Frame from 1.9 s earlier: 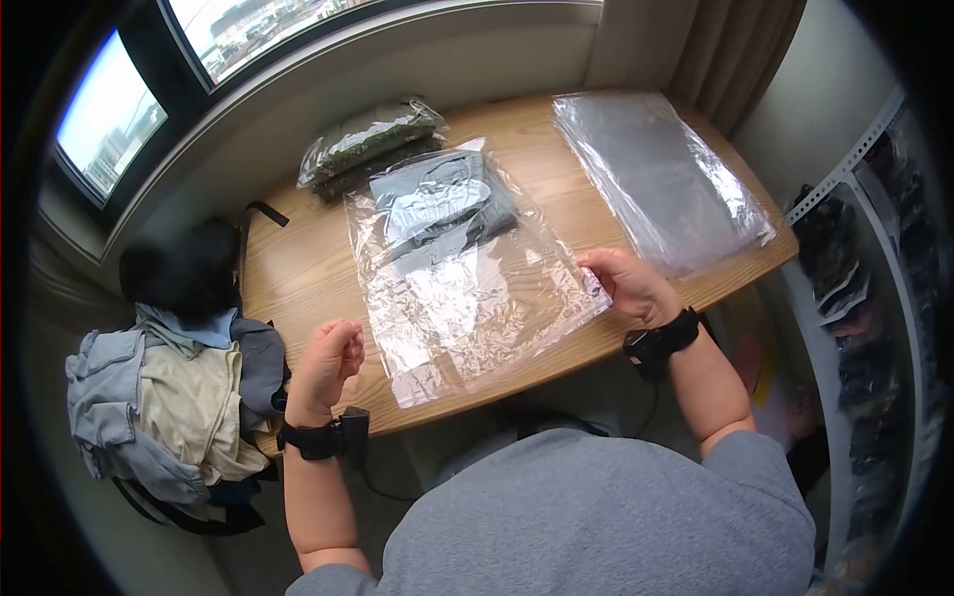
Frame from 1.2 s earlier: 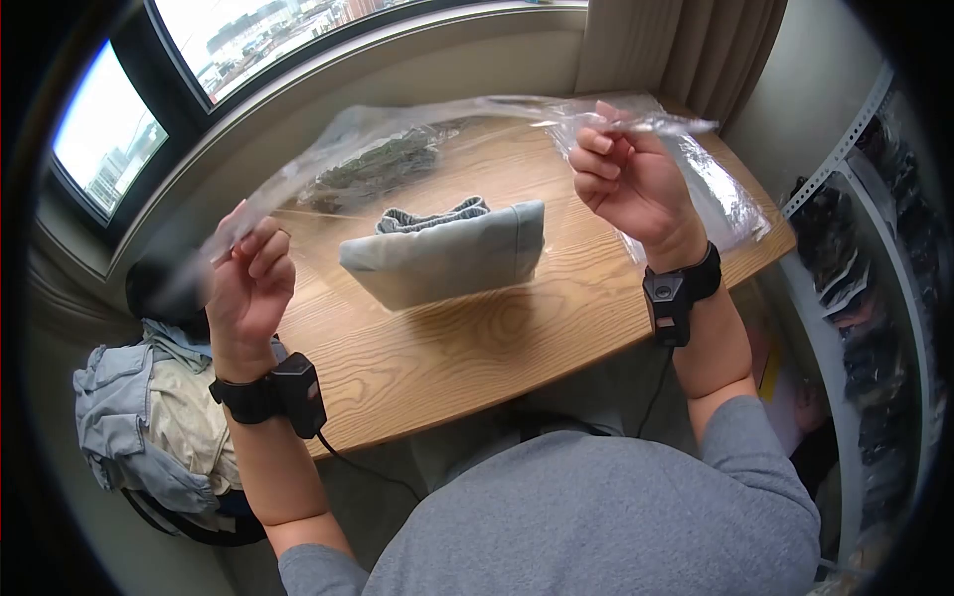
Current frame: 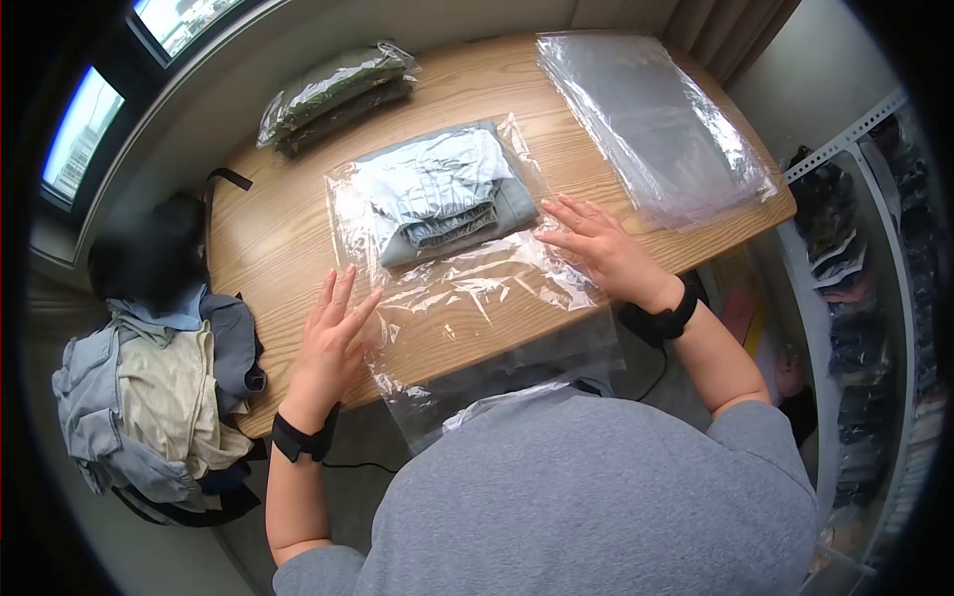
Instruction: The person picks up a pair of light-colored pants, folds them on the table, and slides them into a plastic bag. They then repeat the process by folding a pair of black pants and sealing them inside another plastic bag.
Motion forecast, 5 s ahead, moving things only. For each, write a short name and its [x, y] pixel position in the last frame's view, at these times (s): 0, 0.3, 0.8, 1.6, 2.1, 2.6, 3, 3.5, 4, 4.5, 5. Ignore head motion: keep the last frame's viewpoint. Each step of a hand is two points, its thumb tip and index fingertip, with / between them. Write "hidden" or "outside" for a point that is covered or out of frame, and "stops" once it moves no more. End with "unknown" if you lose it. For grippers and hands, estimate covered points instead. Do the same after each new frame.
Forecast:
clear plastic bag with folded light blue pants: [447, 223] [452, 232] [456, 252] [448, 244] [436, 235] [440, 234] [438, 231] [441, 238] [440, 235] [446, 236] [440, 225]
left hand: [359, 343]/[377, 294] [356, 344]/[374, 321] [335, 314]/[359, 336] [337, 302]/[356, 337] [433, 269]/[423, 224] [456, 280]/[441, 216] [456, 278]/[442, 217] [442, 272]/[445, 212] [442, 267]/[438, 214] [443, 269]/[440, 214] [446, 302]/[433, 244]
right hand: [571, 255]/[542, 230] [576, 259]/[559, 250] [577, 231]/[571, 263] [545, 243]/[552, 218] [461, 272]/[451, 229] [463, 271]/[449, 227] [465, 270]/[450, 226] [478, 248]/[453, 215] [477, 249]/[454, 218] [483, 252]/[456, 218] [476, 289]/[466, 238]

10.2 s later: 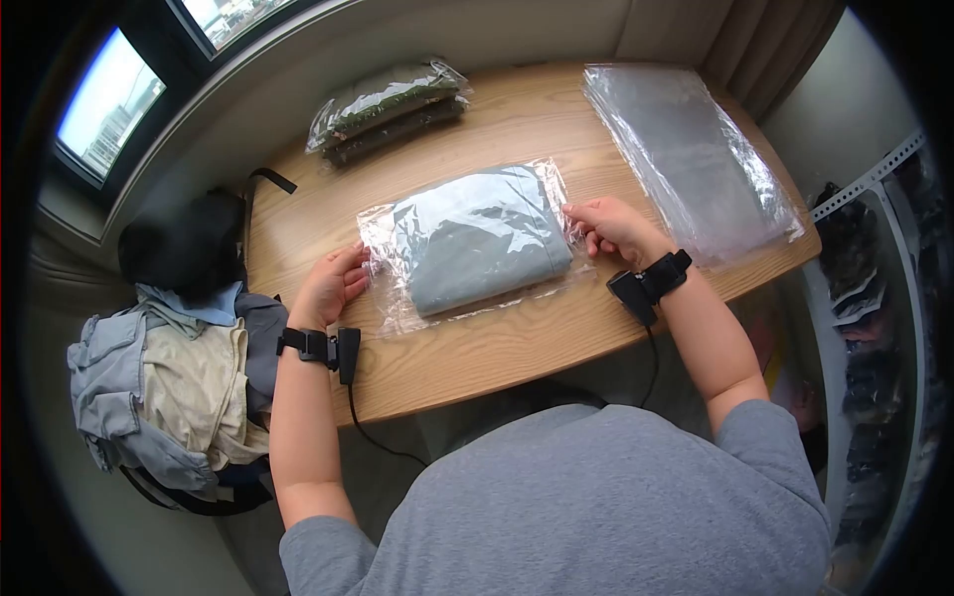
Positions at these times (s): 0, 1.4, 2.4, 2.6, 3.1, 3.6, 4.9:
clear plastic bag with folded light blue pants: [477, 241] [378, 84] stops
black pants with buckle straps: [183, 246] [183, 246] [183, 246] [183, 246] [186, 249] [193, 257] [430, 267]
left hand: [359, 243]/[364, 253] [268, 114]/[272, 115] [273, 134]/[260, 121] [186, 220]/[171, 215] [183, 260]/[171, 258] [199, 221]/[201, 220] [386, 325]/[385, 291]
right hand: [563, 208]/[568, 231] [465, 51]/[462, 47] [447, 131]/[439, 134] [449, 130]/[441, 132] [482, 152]/[473, 153] [503, 176]/[493, 177] [602, 190]/[568, 152]

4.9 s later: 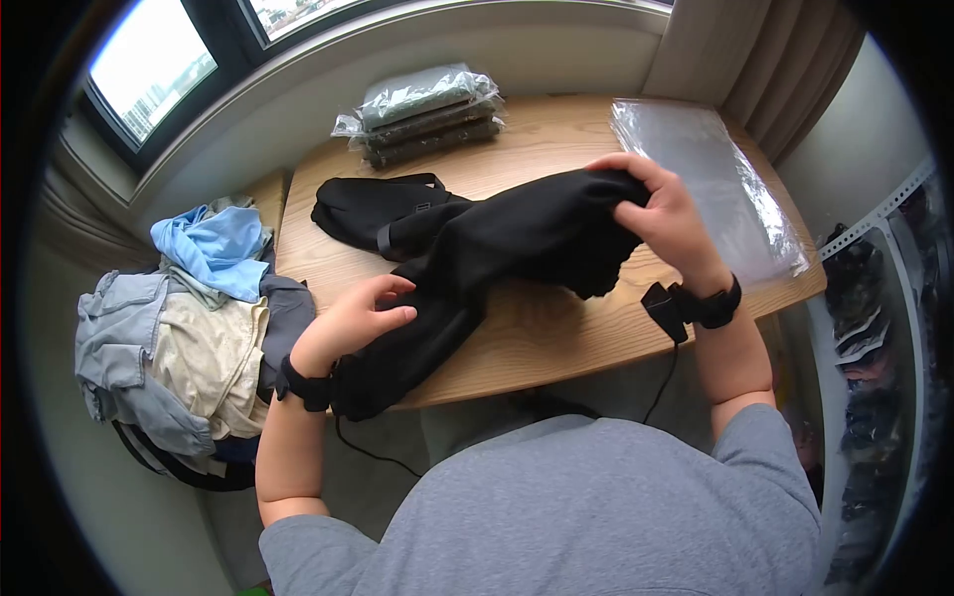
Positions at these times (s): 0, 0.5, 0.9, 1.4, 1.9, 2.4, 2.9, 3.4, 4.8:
black pants with buckle straps: [462, 261] [574, 275] [613, 289] [642, 220] [632, 176] [575, 167] [530, 261] [524, 251] [545, 304]
left hand: [410, 314]/[412, 285] [426, 259]/[433, 228] [505, 418]/[538, 378] [249, 220]/[249, 193] [202, 212]/[204, 171] [130, 221]/[138, 201] [371, 338]/[394, 296] [372, 296]/[374, 278] [308, 402]/[313, 387]
right hand: [619, 208]/[592, 173] [775, 213]/[766, 184] [773, 183]/[765, 142] [775, 159]/[776, 128] [781, 154]/[782, 126] [765, 101]/[770, 64] [646, 255]/[650, 227] [664, 223]/[667, 205] [679, 354]/[663, 334]

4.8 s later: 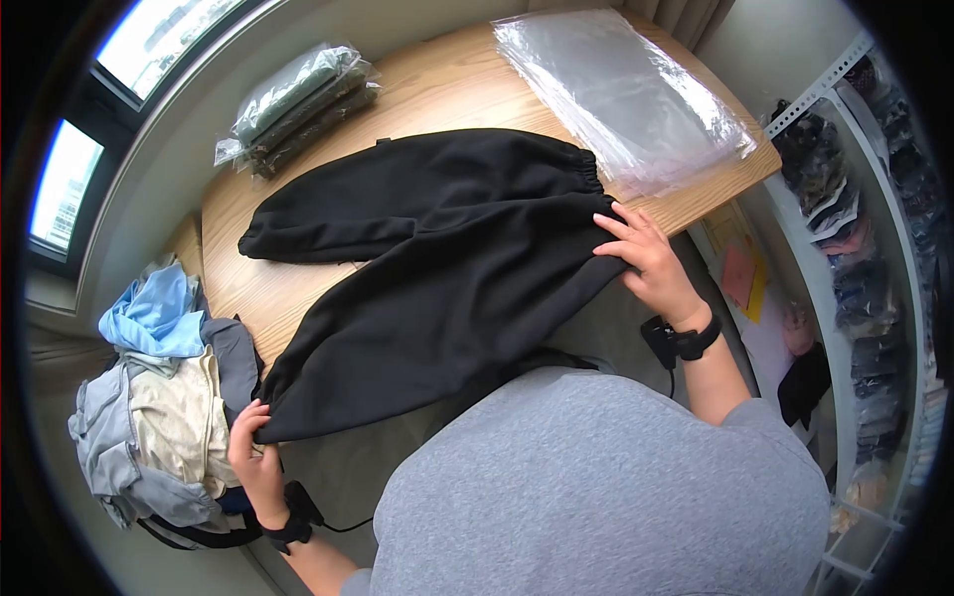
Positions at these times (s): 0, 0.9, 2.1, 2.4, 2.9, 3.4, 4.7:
black pants with buckle straps: [447, 261] [448, 241] [398, 227] [437, 229] [439, 222] [449, 218] [403, 245]
left hand: [268, 435]/[265, 419] [297, 210]/[284, 204] [208, 345]/[206, 304] [289, 264]/[300, 218] [546, 215]/[548, 192] [558, 249]/[557, 214] [249, 309]/[253, 313]
right hand: [628, 270]/[602, 252] [622, 244]/[633, 233] [601, 225]/[578, 212] [597, 214]/[600, 189] [577, 215]/[594, 178] [584, 200]/[593, 179] [568, 180]/[587, 156]

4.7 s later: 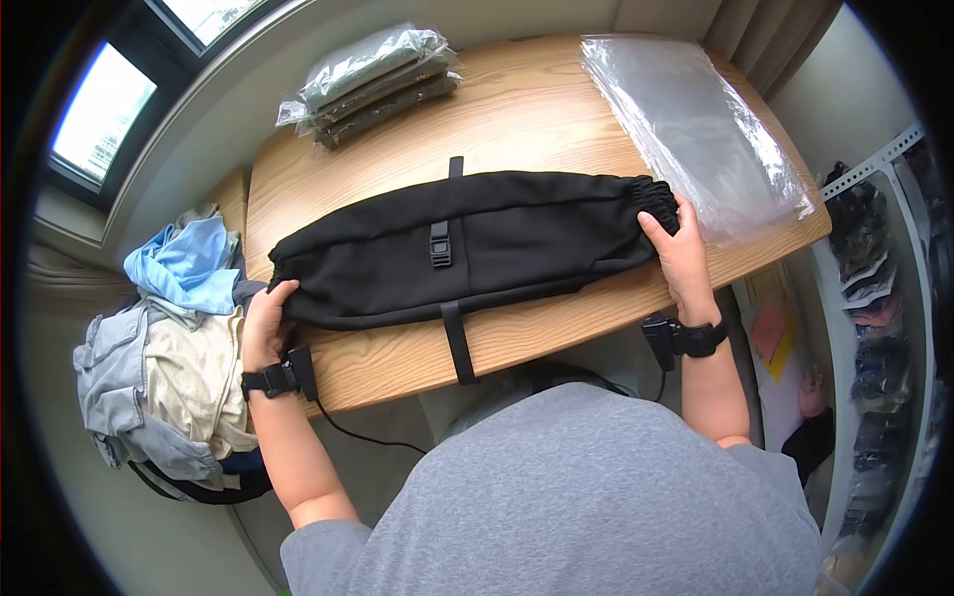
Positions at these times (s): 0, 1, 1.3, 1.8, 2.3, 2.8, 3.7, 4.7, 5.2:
black pants with buckle straps: [470, 246] [483, 262] [504, 232] [510, 236] [472, 269] [467, 264] [505, 253] [861, 376] [853, 346]
empty clear plastic bag: [695, 134] [695, 134] [695, 134] [695, 134] [695, 134] [695, 134] [695, 134] [714, 138] [708, 133]
left hand: [292, 277]/[294, 282] [464, 172]/[461, 160] [613, 254]/[578, 191] [493, 321]/[490, 264] [421, 352]/[426, 325] [420, 366]/[426, 342] [555, 266]/[556, 186] [739, 206]/[738, 195] [719, 181]/[713, 182]
right hand: [642, 214]/[662, 192] [588, 218]/[615, 172] [609, 219]/[603, 196] [610, 202]/[616, 187] [376, 207]/[408, 179] [390, 168]/[406, 157] [570, 239]/[563, 214] [888, 428]/[888, 397] [885, 393]/[882, 363]

